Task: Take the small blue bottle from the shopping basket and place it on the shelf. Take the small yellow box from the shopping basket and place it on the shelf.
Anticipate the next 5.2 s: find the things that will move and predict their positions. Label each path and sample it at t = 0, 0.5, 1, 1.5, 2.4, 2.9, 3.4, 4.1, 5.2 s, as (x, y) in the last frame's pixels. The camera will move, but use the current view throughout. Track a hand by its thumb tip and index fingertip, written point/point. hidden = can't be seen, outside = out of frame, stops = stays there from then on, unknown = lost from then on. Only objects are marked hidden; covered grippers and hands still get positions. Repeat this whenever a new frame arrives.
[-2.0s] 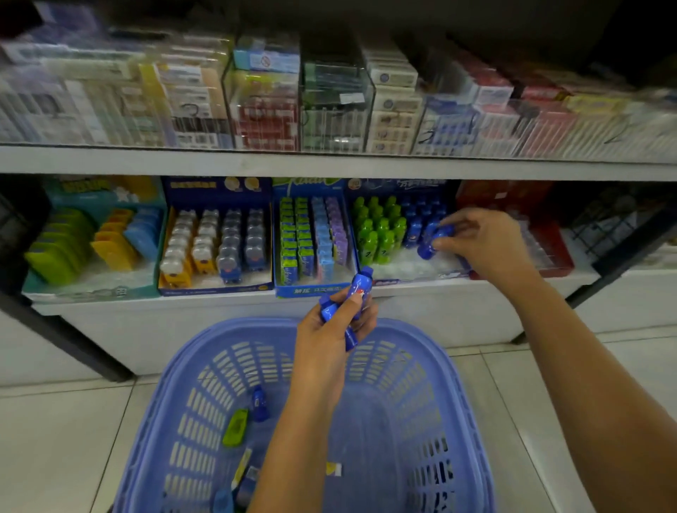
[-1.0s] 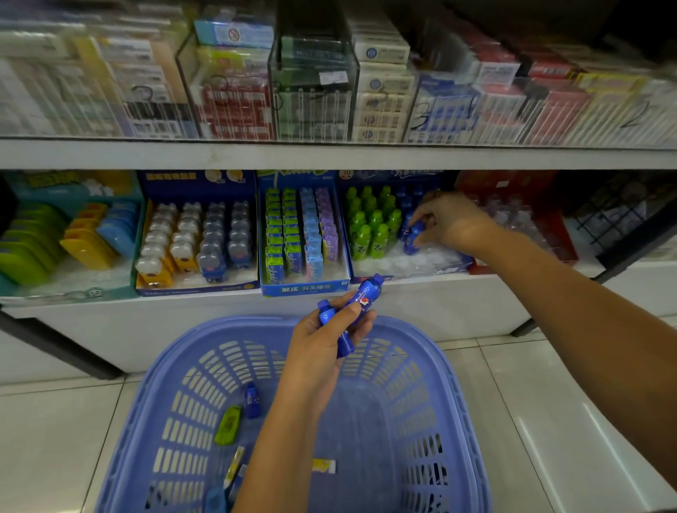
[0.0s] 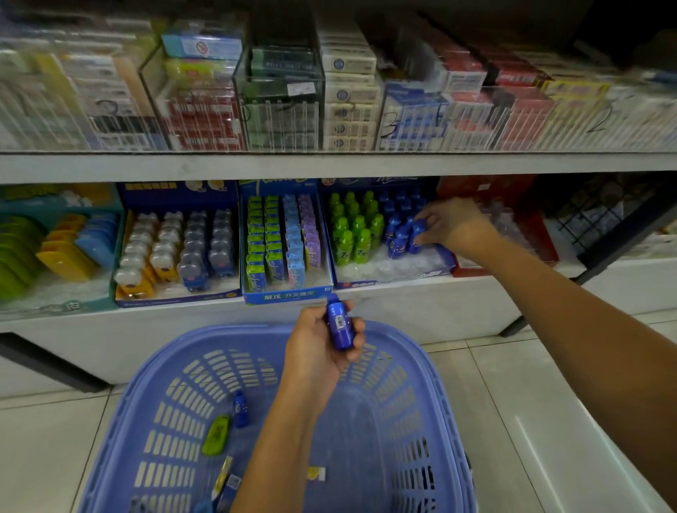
small blue bottle: (338, 323) (360, 305) (426, 241) (434, 234) stops
flat green box: (216, 435) (216, 435) (216, 435) (216, 435) (216, 435) hidden hidden (206, 383) (225, 344)
flat yellow box: hidden hidden hidden hidden outside outside outside (245, 377) (257, 329)
purple and yellow eraser: (315, 473) (315, 473) (315, 473) (315, 473) (315, 473) (262, 475) (266, 497) (280, 368) (311, 261)
left hand: (329, 307)/(356, 309) (348, 299)/(359, 289) (390, 280)/(392, 269) (388, 309)/(383, 261) (245, 475)/(254, 458) (219, 432)/(215, 422) (237, 428)/(236, 438) (235, 359)/(237, 370) (243, 324)/(247, 323)
right hand: (414, 246)/(415, 225) (395, 252)/(390, 240) (424, 238)/(429, 225) (430, 236)/(436, 224) (311, 473)/(307, 441) (264, 487)/(271, 489) (257, 512)/(273, 512) (276, 338)/(279, 356) (315, 259)/(317, 250)

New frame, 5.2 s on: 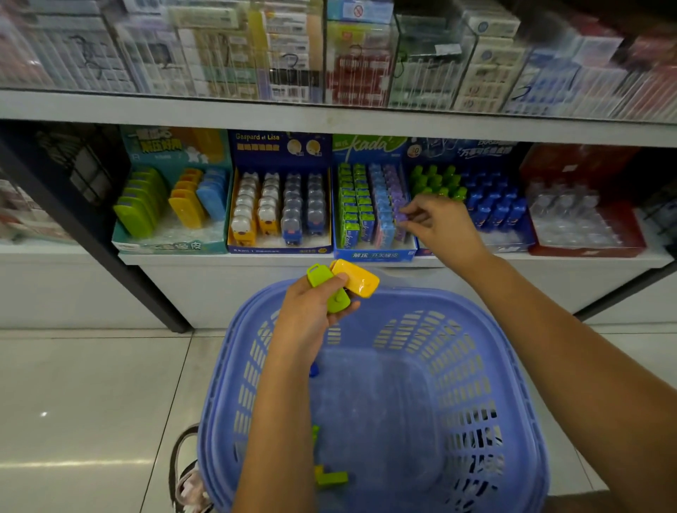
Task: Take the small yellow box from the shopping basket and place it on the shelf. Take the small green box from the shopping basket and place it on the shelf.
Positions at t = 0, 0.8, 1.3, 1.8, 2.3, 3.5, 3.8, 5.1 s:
flat green box: (328, 288) (282, 279) (168, 292) (164, 291) (167, 283) (157, 162) (169, 179) (169, 180)
flat yellow box: (355, 278) (310, 248) (179, 211) (182, 217) stops
left hand: (342, 273)/(345, 273) (293, 259)/(304, 253) (156, 275)/(177, 264) (150, 281)/(173, 265) (151, 272)/(172, 261) (187, 250)/(171, 225) (191, 252)/(174, 228) (272, 289)/(281, 289)
right hand: (401, 224)/(403, 216) (327, 248)/(335, 231) (183, 208)/(178, 196) (194, 206)/(184, 199) (181, 199)/(181, 199) (167, 150)/(167, 142) (170, 171)/(169, 166) (301, 340)/(306, 338)

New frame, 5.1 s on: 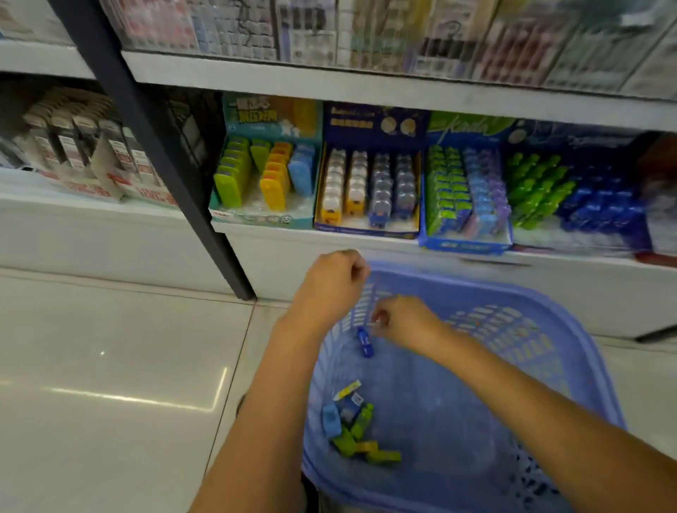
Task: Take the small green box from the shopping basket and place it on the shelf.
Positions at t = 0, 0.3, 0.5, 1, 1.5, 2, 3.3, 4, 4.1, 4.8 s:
purple and yellow eraser: (347, 390) (354, 389) (359, 388) (370, 385) (385, 313) (349, 258) (407, 246) (523, 266) (527, 267) (509, 273)
small green bottle: (362, 421) (362, 421) (362, 421) (399, 384) (413, 319) (386, 266) (463, 245) (596, 257) (593, 259) (567, 208)
blue eraser with clear cap: (351, 407) (351, 407) (351, 407) (384, 366) (425, 314) (439, 220) (404, 214) stops
left hand: (356, 270)/(363, 271) (355, 366)/(351, 375) (346, 372)/(339, 372) (382, 359)/(386, 370) (416, 319)/(422, 326) (373, 249)/(386, 255) (438, 235)/(454, 241) (574, 275)/(576, 256) (576, 276)/(582, 252) (515, 259)/(549, 262)
right hand: (374, 323)/(377, 322) (363, 385)/(347, 401) (354, 402)/(348, 394) (395, 394)/(406, 369) (403, 326)/(422, 314) (429, 199)/(415, 211) (462, 258)/(470, 229) (616, 259)/(618, 232) (623, 248)/(619, 235) (573, 206)/(580, 189)

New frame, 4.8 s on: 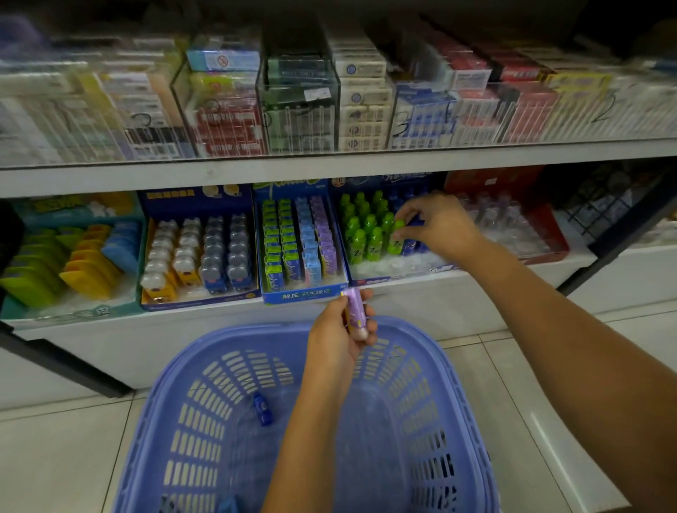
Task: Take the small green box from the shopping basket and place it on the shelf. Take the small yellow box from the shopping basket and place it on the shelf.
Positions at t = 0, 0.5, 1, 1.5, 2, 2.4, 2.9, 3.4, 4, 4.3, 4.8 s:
purple and yellow eraser: (355, 310) (349, 297) (341, 255) (332, 267) (331, 271) (331, 271) (331, 271) (331, 271) (331, 271) (331, 271) hidden
flat yellow box: outside outside outside outside outside outside (305, 398) (285, 340) (89, 254) (76, 295) (82, 293)
flat green box: outside outside outside outside outside outside (313, 423) (265, 363) (58, 359) (33, 366) (25, 365)
flat green box: outside outside outside outside outside (256, 497) (273, 437) (244, 372) (33, 385) (10, 393) (4, 395)
flat light blue box: (227, 505) (227, 505) hidden hidden hidden hidden (263, 461) hidden hidden hidden hidden
left hand: (348, 298)/(373, 296) (354, 303)/(352, 287) (320, 303)/(302, 271) (309, 321)/(301, 284) outside/(249, 501) unknown
right hand: (393, 236)/(397, 219) (385, 240)/(389, 218) (347, 247)/(349, 241) (330, 266)/(333, 253) outside outside/(270, 510) (311, 420)/(303, 407) (279, 345)/(288, 352) (86, 270)/(93, 239) (74, 289)/(62, 261) (92, 282)/(75, 263)

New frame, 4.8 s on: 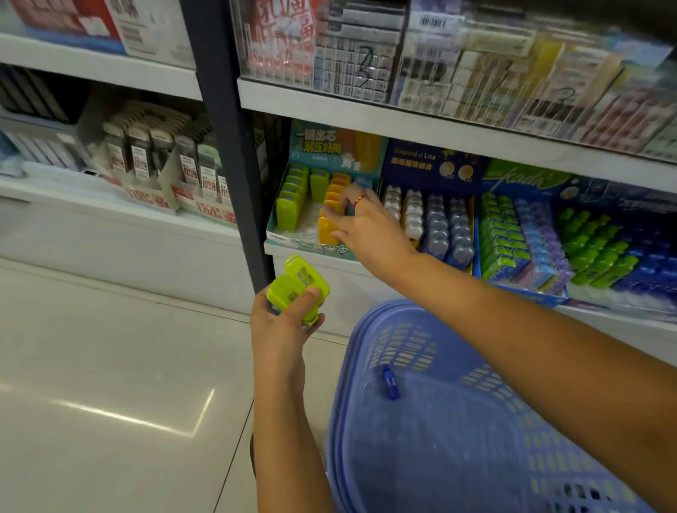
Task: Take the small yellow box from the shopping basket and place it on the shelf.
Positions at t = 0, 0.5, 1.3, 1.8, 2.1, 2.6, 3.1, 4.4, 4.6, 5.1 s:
flat green box: (308, 276) (319, 254) (330, 164) (319, 189) (318, 192) (315, 192) (317, 184) stops
flat green box: (288, 294) (298, 275) (272, 250) (276, 254) (281, 254) (290, 251) (314, 241) (315, 204) (313, 203) (313, 198)
flat light blue box: hidden (280, 276) (257, 260) (261, 263) (265, 262) (273, 262) (287, 258) (277, 242) (287, 237) (359, 196)
left hand: (313, 287)/(297, 278) (329, 269)/(300, 249) (278, 236)/(273, 236) (283, 236)/(278, 241) (290, 237)/(283, 241) (315, 249)/(288, 232) (331, 251)/(291, 233) (269, 244)/(273, 237) (280, 243)/(281, 237) (338, 218)/(325, 199)
right hand: (341, 223)/(328, 202) (307, 264)/(301, 241) (330, 166)/(323, 156) (317, 183)/(315, 164) (324, 176)/(323, 176) (312, 177)/(315, 169) (313, 240)/(305, 218) (304, 187)/(319, 188) (316, 185)/(312, 170) (367, 190)/(368, 173)

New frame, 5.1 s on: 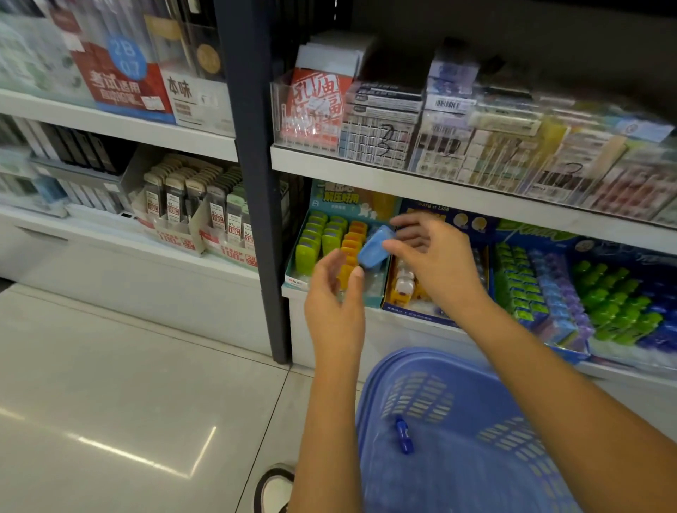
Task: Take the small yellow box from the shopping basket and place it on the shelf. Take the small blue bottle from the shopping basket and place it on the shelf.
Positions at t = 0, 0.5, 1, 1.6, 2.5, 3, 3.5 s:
small blue bottle: (403, 435) (403, 435) (403, 435) (402, 428) outside outside outside
flat light blue box: (376, 246) (375, 262) stops
left hand: (355, 267)/(342, 248) (366, 297)/(351, 252) (364, 319)/(358, 291) (393, 363)/(397, 355) outside (671, 412)/(662, 354) (670, 410)/(657, 357)
right hand: (383, 242)/(385, 226) (380, 258)/(379, 254) (392, 298)/(397, 280) (404, 427)/(408, 421) outside outside outside

